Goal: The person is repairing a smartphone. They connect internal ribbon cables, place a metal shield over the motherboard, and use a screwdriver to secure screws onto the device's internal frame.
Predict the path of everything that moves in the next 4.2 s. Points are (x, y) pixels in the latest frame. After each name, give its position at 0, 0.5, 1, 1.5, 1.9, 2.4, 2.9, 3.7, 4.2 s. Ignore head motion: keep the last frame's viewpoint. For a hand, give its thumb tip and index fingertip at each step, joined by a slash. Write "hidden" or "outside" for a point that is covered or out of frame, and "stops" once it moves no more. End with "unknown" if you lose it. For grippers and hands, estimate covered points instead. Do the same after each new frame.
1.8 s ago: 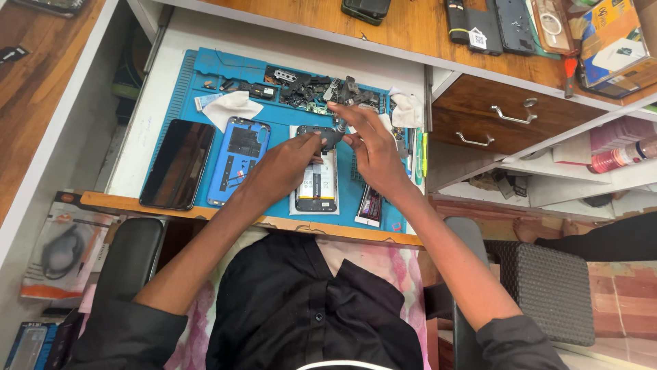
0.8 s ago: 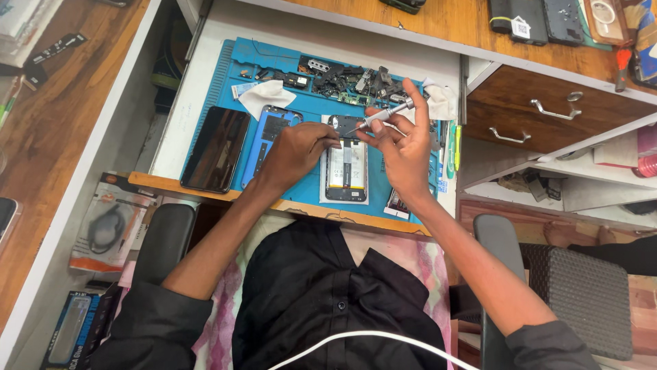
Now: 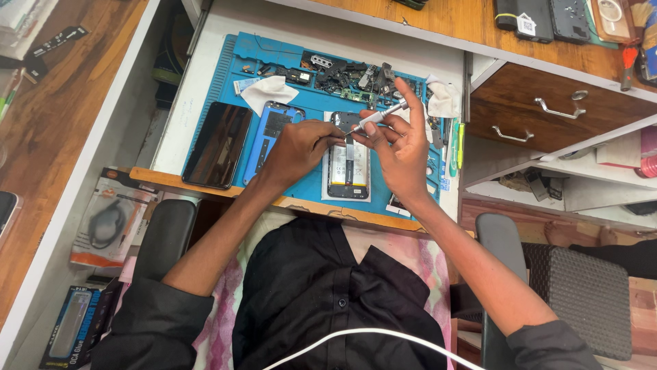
silver precision screwdriver: (379, 115) (381, 112) (368, 107) (367, 108) (368, 107) (367, 107) (365, 108) (337, 112) (336, 113)
left hand: (338, 143)/(339, 136) (330, 137)/(330, 130) (310, 123)/(310, 122) (315, 127)/(311, 124) (315, 126)/(312, 124) (317, 129)/(312, 127) (317, 136)/(327, 132) (316, 134)/(315, 134) (321, 134)/(319, 133)
right hand: (369, 125)/(399, 83) (372, 120)/(403, 78) (356, 111)/(380, 79) (357, 114)/(381, 78) (356, 115)/(381, 78) (356, 114)/(383, 78) (355, 113)/(380, 77) (345, 123)/(329, 89) (352, 124)/(325, 93)

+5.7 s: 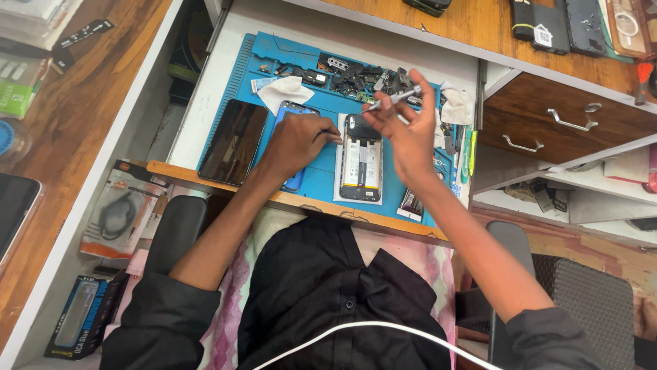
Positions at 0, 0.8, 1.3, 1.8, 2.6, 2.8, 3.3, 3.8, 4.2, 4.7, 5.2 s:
silver precision screwdriver: (393, 100) (383, 101) (383, 101) (383, 102) (383, 101) (383, 102) (371, 97) (356, 95) (355, 94) (362, 92) (375, 99)
right hand: (384, 101)/(411, 72) (376, 106)/(403, 78) (374, 107)/(403, 75) (374, 108)/(404, 76) (374, 106)/(405, 76) (374, 107)/(404, 77) (364, 107)/(384, 64) (360, 102)/(352, 63) (360, 102)/(347, 67) (353, 107)/(359, 66) (360, 109)/(393, 72)

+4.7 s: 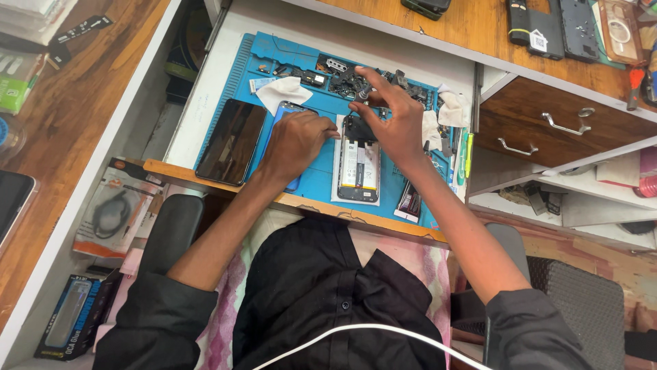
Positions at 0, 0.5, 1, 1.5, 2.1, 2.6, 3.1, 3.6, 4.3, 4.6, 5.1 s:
silver precision screwdriver: (363, 94) (376, 101) (362, 113) (398, 99) (416, 111) (412, 109) (409, 110) (396, 107) (390, 106) (391, 105) (397, 104)
left hand: (337, 136)/(331, 132) (336, 135)/(332, 129) (335, 138)/(329, 132) (334, 137)/(328, 133) (346, 154)/(350, 130) (346, 157)/(350, 131) (347, 159)/(351, 130) (346, 157)/(347, 135) (350, 156)/(342, 148) (367, 149)/(363, 142) (389, 138)/(391, 130)
right hand: (354, 109)/(361, 68) (361, 110)/(395, 74) (351, 120)/(379, 84) (388, 102)/(415, 74) (409, 111)/(435, 90) (400, 112)/(428, 86) (399, 112)/(428, 86) (384, 114)/(402, 79) (387, 118)/(389, 79) (385, 116)/(392, 76) (445, 108)/(445, 73)

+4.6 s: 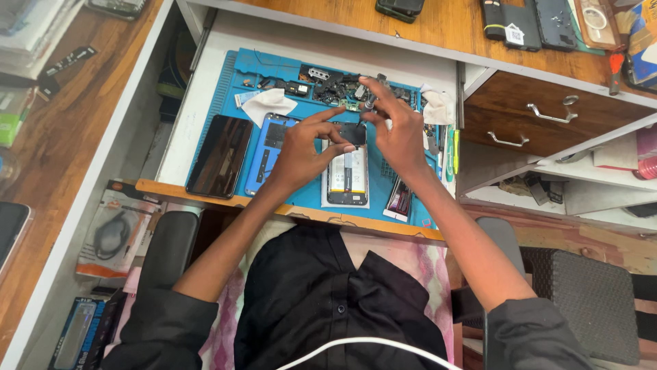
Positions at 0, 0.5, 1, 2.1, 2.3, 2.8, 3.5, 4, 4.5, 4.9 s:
silver precision screwdriver: (366, 106) (372, 104) (338, 130) (334, 133) (332, 133) (330, 132) (330, 132) (327, 132) (329, 136) (333, 137)
wooden drawer with metal handle, no lock: (509, 136) (509, 136) (508, 136) (512, 183) stops
folded purple banknote: hidden hidden hidden (525, 164) (522, 161) (532, 162) (543, 157) (582, 142) hidden hidden
left hand: (349, 151)/(344, 145) (368, 138)/(369, 130) (345, 155)/(341, 157) (341, 151)/(337, 155) (340, 151)/(336, 154) (339, 149)/(337, 154) (339, 151)/(337, 155) (337, 150)/(335, 155) (338, 154)/(336, 157) (340, 159)/(339, 162)
right hand: (363, 117)/(364, 77) (420, 104)/(417, 70) (473, 162)/(504, 127) (529, 153)/(531, 151) (516, 170)/(516, 147) (530, 163)/(536, 148) (557, 152)/(566, 138) (603, 127)/(589, 131) outside (627, 87)/(621, 83)

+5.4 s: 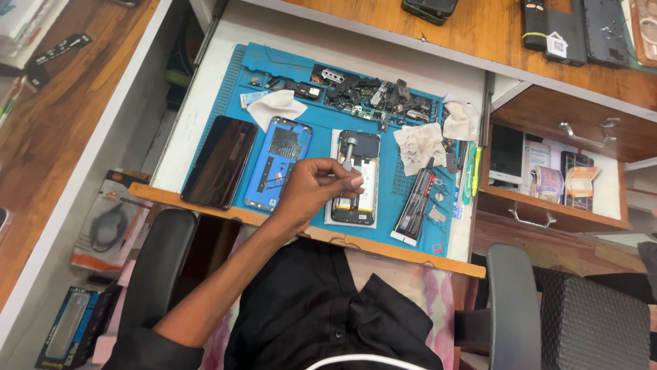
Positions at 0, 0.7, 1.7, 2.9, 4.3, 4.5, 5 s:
silver precision screwdriver: (348, 156) (359, 160) (346, 160) (360, 171) (376, 150) (376, 151) (417, 119)
wooden drawer with metal handle, no lock: (536, 213) (536, 213) (535, 215) (523, 154) (512, 166) stops
left hand: (356, 180)/(354, 181) (361, 187)/(357, 188) (351, 184)/(349, 184) (361, 196)/(357, 197) (351, 183)/(347, 177) (352, 184)/(347, 178) (352, 184)/(339, 183)
right hand: (574, 145)/(580, 135) (418, 152)/(410, 141) (555, 217)/(588, 139) (520, 158)/(560, 137) (374, 151)/(392, 103) (372, 150)/(391, 104) (413, 119)/(442, 81)

